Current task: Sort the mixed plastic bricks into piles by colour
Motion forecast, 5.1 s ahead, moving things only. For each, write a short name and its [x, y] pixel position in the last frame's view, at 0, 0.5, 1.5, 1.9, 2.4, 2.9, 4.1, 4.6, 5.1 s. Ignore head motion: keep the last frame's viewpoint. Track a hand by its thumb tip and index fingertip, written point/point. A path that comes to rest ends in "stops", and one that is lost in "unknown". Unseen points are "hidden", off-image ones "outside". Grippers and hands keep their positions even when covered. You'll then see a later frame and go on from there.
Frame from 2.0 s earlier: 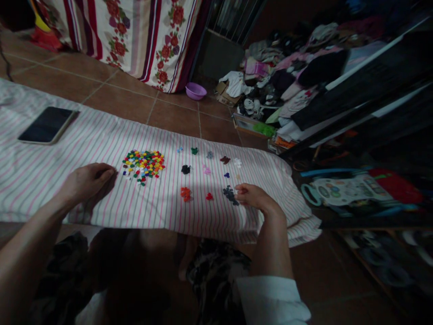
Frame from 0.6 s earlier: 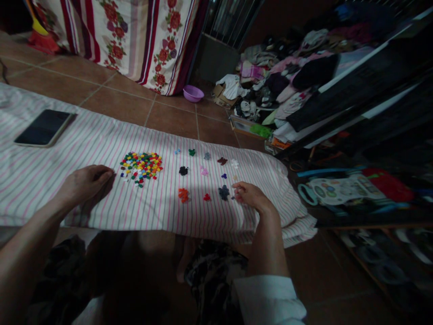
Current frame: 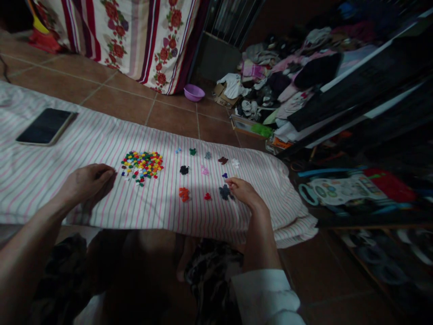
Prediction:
dark blue brick: hidden hidden hidden hidden hidden [144, 171] [226, 166] [232, 174] [228, 176]
left hand: [112, 172]/[111, 174] [112, 171]/[114, 173] [114, 172]/[118, 173] [114, 173]/[119, 173] [115, 173]/[120, 173] [114, 173]/[118, 174] [101, 176]/[102, 171] stops
right hand: [232, 187]/[224, 184] [226, 181]/[221, 180] [158, 171]/[149, 171] [156, 171]/[148, 173] [148, 176]/[146, 175] [146, 174]/[145, 175] [226, 170]/[223, 169] [233, 175]/[230, 174] [232, 179]/[226, 177]

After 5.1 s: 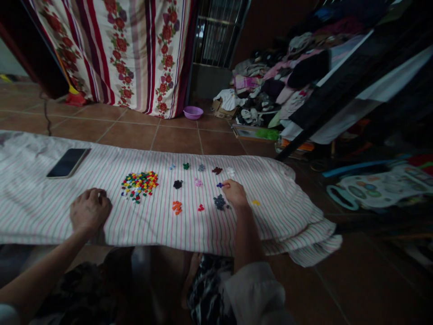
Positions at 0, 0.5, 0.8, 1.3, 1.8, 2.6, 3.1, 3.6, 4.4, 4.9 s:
dark blue brick: [122, 194] [122, 194] [122, 194] [122, 194] [122, 194] [120, 189] [119, 186] [181, 171] [224, 180] [218, 181]
right hand: [227, 188]/[221, 186] [222, 188]/[217, 184] [220, 186]/[217, 182] [221, 186]/[217, 180] [210, 174]/[206, 172] [120, 193]/[123, 191] [119, 188]/[120, 189] [186, 174]/[178, 173] [228, 183]/[222, 179] [223, 185]/[215, 180]

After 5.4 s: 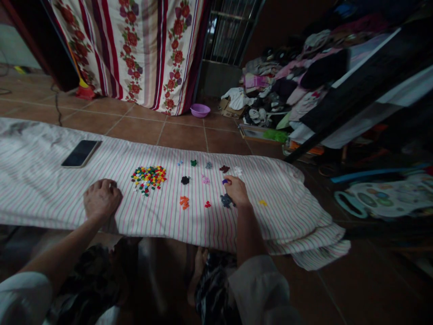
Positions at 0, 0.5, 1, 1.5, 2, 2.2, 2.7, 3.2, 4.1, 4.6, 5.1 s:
white brick: hidden hidden hidden hidden hidden hidden [131, 179] [136, 174] [204, 170] [223, 170] [234, 172]
right hand: [228, 184]/[223, 179] [227, 184]/[225, 178] [210, 172]/[206, 169] [143, 177]/[137, 178] [134, 183]/[130, 187] [133, 185]/[130, 188] [132, 182]/[130, 184] [141, 178]/[134, 175] [204, 174]/[202, 171] [224, 175]/[222, 171] [232, 174]/[232, 170]

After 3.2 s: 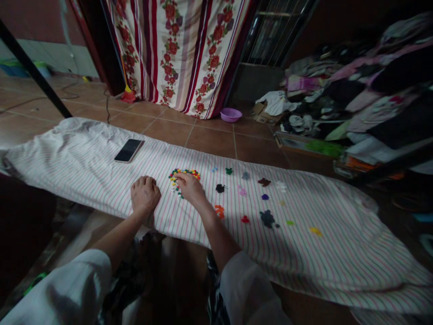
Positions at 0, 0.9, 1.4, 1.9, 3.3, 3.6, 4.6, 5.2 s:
white brick: [175, 176] [244, 182] [267, 185] [277, 188] hidden hidden hidden hidden
right hand: [178, 181]/[172, 177] [244, 186]/[241, 182] [267, 191]/[264, 186] [275, 190]/[274, 186] [287, 184]/[285, 178] [221, 187]/[213, 182] [191, 184]/[181, 183] [185, 171]/[181, 172]

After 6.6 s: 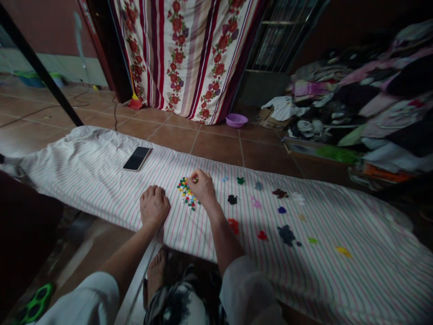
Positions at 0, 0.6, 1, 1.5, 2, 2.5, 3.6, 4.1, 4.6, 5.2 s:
tan brick: [188, 179] [243, 187] [317, 217] [307, 222] [305, 220] hidden hidden hidden hidden hidden
right hand: [191, 179]/[191, 179] [246, 186]/[245, 185] [324, 216]/[321, 213] [309, 223]/[307, 223] [317, 226]/[308, 219] [279, 193]/[273, 189] [191, 182]/[188, 183] stops

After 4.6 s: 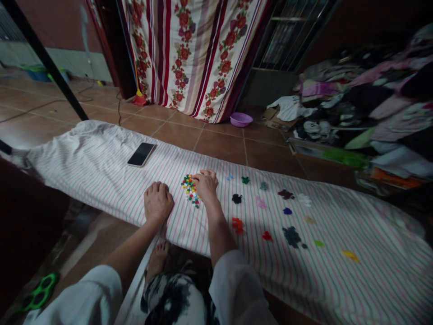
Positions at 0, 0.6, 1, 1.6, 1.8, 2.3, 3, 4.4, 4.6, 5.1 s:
tan brick: hidden hidden [193, 177] [236, 179] [264, 185] [312, 222] [313, 224] hidden hidden hidden
right hand: [194, 178]/[191, 179] [194, 180]/[190, 180] [194, 177]/[192, 178] [237, 178]/[235, 178] [270, 187]/[267, 186] [320, 223]/[317, 219] [321, 231]/[314, 228] [226, 180]/[219, 178] [213, 179]/[205, 178] [206, 180]/[199, 177]

